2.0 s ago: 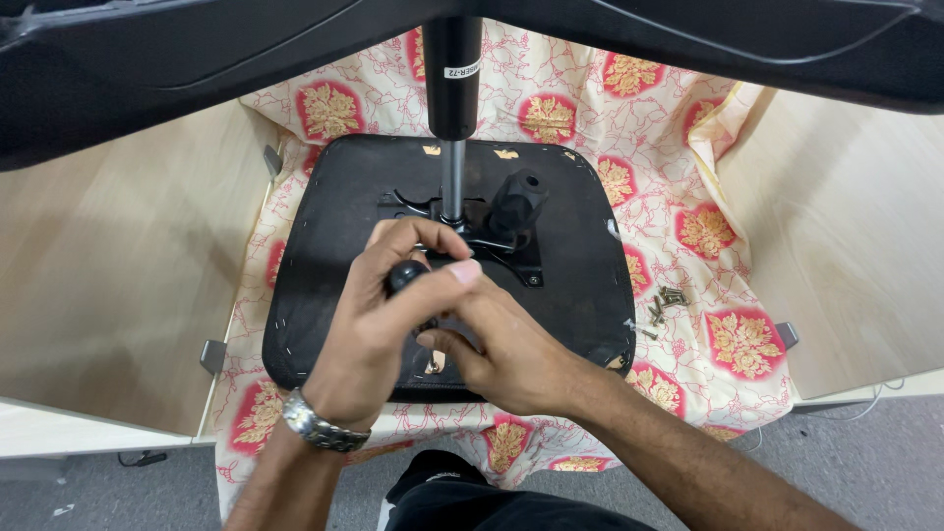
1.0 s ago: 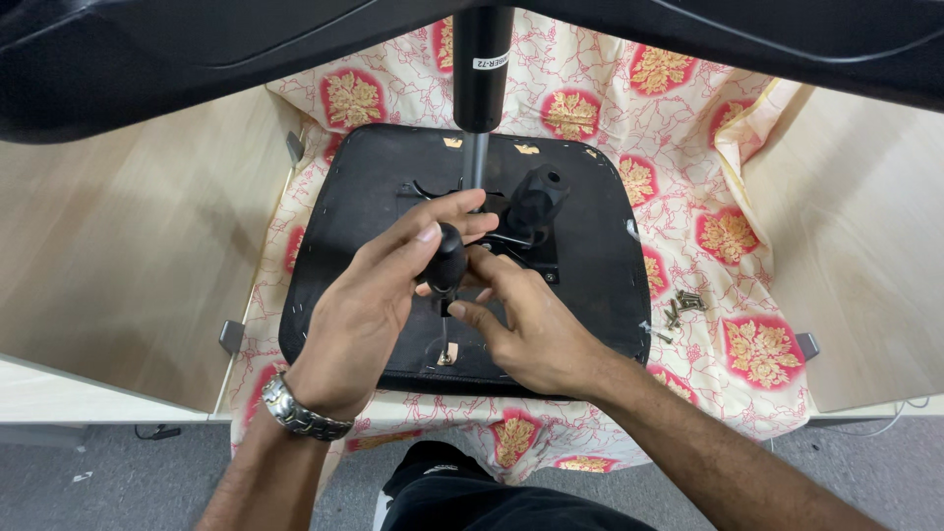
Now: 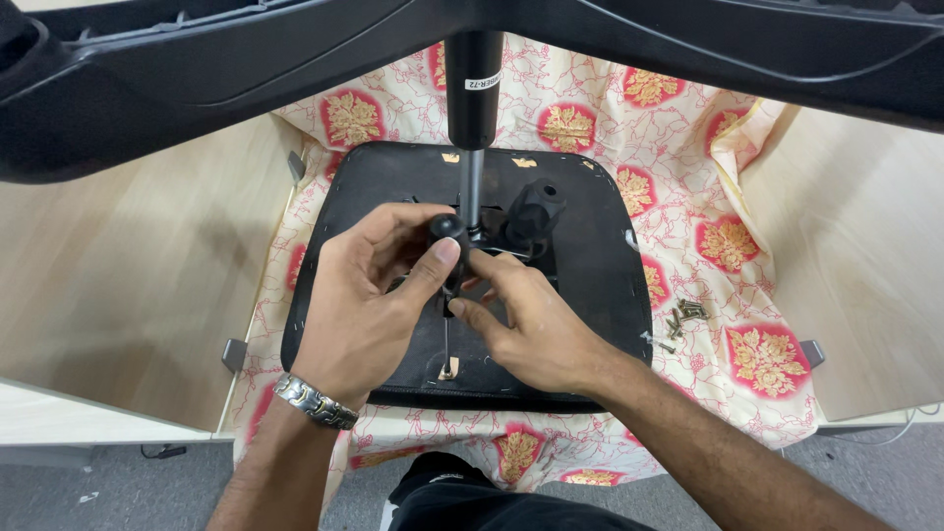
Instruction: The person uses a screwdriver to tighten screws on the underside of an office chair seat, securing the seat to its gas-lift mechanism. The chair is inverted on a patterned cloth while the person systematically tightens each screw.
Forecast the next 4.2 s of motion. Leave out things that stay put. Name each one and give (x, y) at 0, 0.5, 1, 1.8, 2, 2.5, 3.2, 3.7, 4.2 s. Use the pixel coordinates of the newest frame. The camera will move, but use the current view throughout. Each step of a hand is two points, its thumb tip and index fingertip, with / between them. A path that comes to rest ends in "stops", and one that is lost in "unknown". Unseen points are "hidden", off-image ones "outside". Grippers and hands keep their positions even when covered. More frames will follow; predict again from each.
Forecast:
black-handled screwdriver: (448, 273) (447, 275) (464, 286) (433, 282) (427, 283) (459, 285) (454, 275) (452, 267) (446, 273)
left hand: (455, 250)/(454, 222) (484, 271)/(461, 217) (474, 264)/(458, 242) (485, 277)/(424, 256) (446, 271)/(451, 214) (501, 286)/(448, 271) (480, 284)/(437, 261) (484, 280)/(449, 247) (475, 281)/(455, 251)
right hand: (451, 310)/(440, 259) (452, 319)/(441, 247) (444, 338)/(439, 275) (438, 343)/(443, 303) (446, 329)/(433, 271) (449, 336)/(447, 294) (435, 336)/(440, 300) stops

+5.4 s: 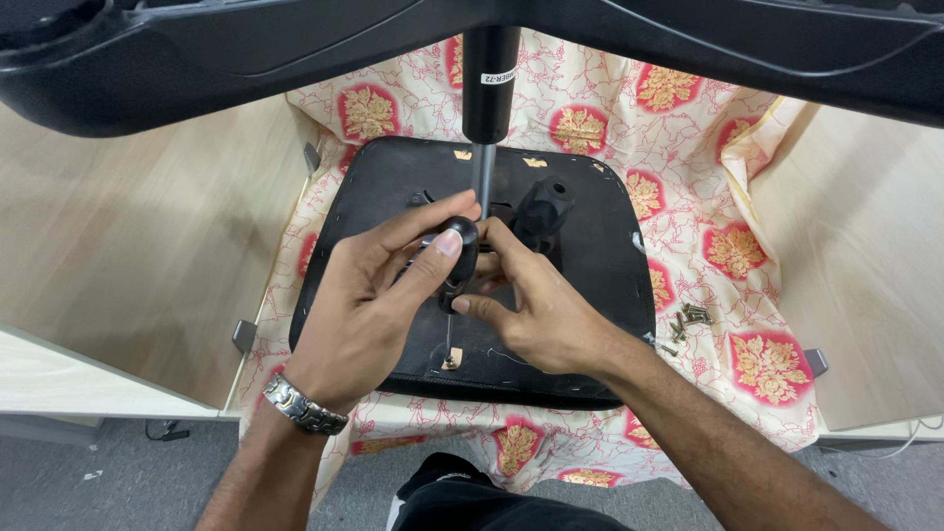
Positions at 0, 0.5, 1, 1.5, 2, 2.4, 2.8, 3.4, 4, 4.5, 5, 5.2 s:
black-handled screwdriver: (454, 277) (449, 285) (460, 263) (447, 258) (451, 287) (460, 274) (442, 268) (473, 255) (467, 269) (495, 273) (577, 295) (591, 301)
left hand: (459, 248)/(472, 207) (468, 251)/(453, 206) (501, 270)/(449, 242) (491, 263)/(458, 238) (455, 241)/(488, 222) (510, 269)/(458, 273) (483, 252)/(483, 233) (507, 249)/(456, 250) (485, 269)/(483, 242) (488, 296)/(460, 246) (458, 361)/(445, 348) (459, 360)/(449, 359)
right hand: (450, 304)/(445, 245) (446, 317)/(445, 284) (445, 321)/(448, 272) (448, 323)/(445, 283) (457, 320)/(446, 310) (447, 341)/(437, 289) (451, 319)/(444, 254) (459, 316)/(453, 279) (460, 316)/(439, 273) (476, 303)/(464, 277) (576, 289)/(574, 280) (600, 297)/(594, 290)

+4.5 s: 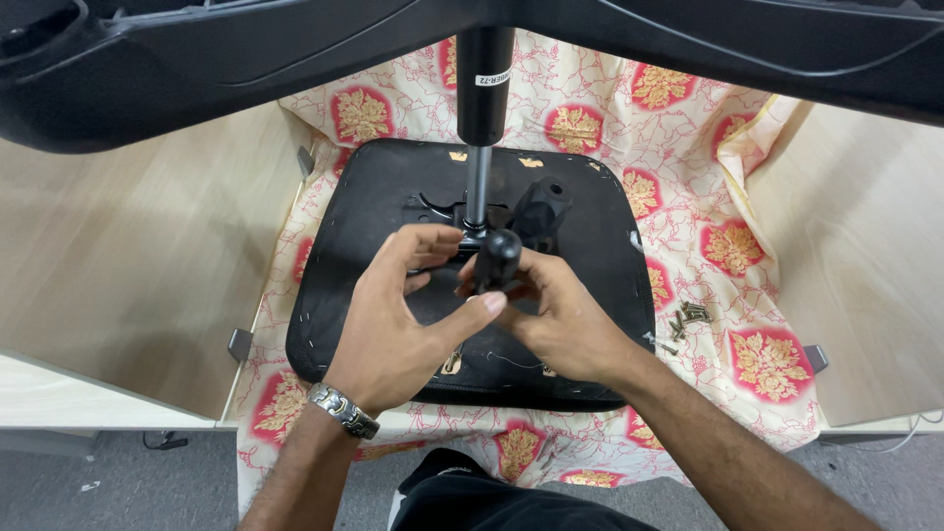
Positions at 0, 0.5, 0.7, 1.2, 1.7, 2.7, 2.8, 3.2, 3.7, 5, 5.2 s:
black-handled screwdriver: (493, 276) (576, 296) (590, 302) (656, 318) (587, 323) (710, 341) (705, 341) (688, 304) (664, 302) (672, 346) (677, 355)
black office chair without backrest: (475, 242) (475, 242) (475, 242) (475, 242) (475, 242) (475, 242) (475, 242) (475, 242) (484, 243) (491, 248) (502, 251)
small metal screw: (448, 364) (454, 354) (456, 352) (465, 337) (539, 327) hidden hidden hidden hidden hidden hidden
left hand: (485, 300)/(457, 250) (459, 365)/(446, 352) (459, 363)/(450, 363) (464, 344)/(460, 346) (531, 326)/(529, 325) (461, 377)/(421, 308) (461, 378)/(421, 310) (398, 365)/(368, 327) (367, 341)/(289, 339) (319, 313)/(321, 305) (337, 321)/(332, 311)
right hand: (474, 307)/(462, 280) (575, 291)/(572, 281) (599, 298)/(593, 290) (656, 288)/(658, 287) (544, 336)/(544, 332) (690, 351)/(706, 345) (688, 350)/(705, 342) (659, 304)/(674, 327) (638, 307)/(658, 328) (637, 299)/(639, 319) (644, 299)/(640, 314)

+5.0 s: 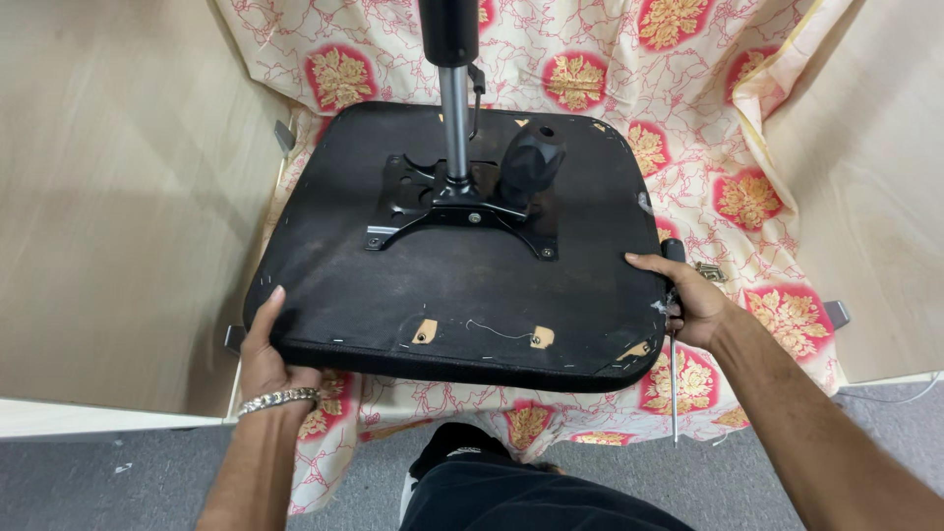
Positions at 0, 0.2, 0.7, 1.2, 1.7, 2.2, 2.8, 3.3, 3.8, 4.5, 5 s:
black-handled screwdriver: (674, 310) (679, 319) (685, 325) (675, 268) (708, 254) (760, 307) (652, 368) (629, 401) (659, 276) (652, 236) (654, 245)
black office chair without backrest: (462, 209) (470, 211) (479, 214) (475, 217) (477, 222) (475, 226) (449, 219) (451, 229) (446, 230) (466, 233) (470, 235)
left hand: (282, 291)/(289, 284) (301, 299)/(301, 289) (429, 313)/(372, 343) (435, 322)/(362, 334) (398, 337)/(365, 323) (344, 328)/(353, 313) (315, 256)/(309, 245) (317, 246)/(281, 254) (318, 257)/(280, 274) (360, 289)/(334, 309) (353, 282)/(306, 300)
right hand: (634, 261)/(637, 283) (641, 260)/(637, 277) (666, 248)/(653, 274) (639, 217)/(646, 239) (666, 245)/(662, 251) (709, 289)/(699, 281) (602, 336)/(633, 362) (571, 368)/(612, 401) (619, 290)/(666, 295) (618, 221)/(637, 248) (604, 240)/(637, 253)

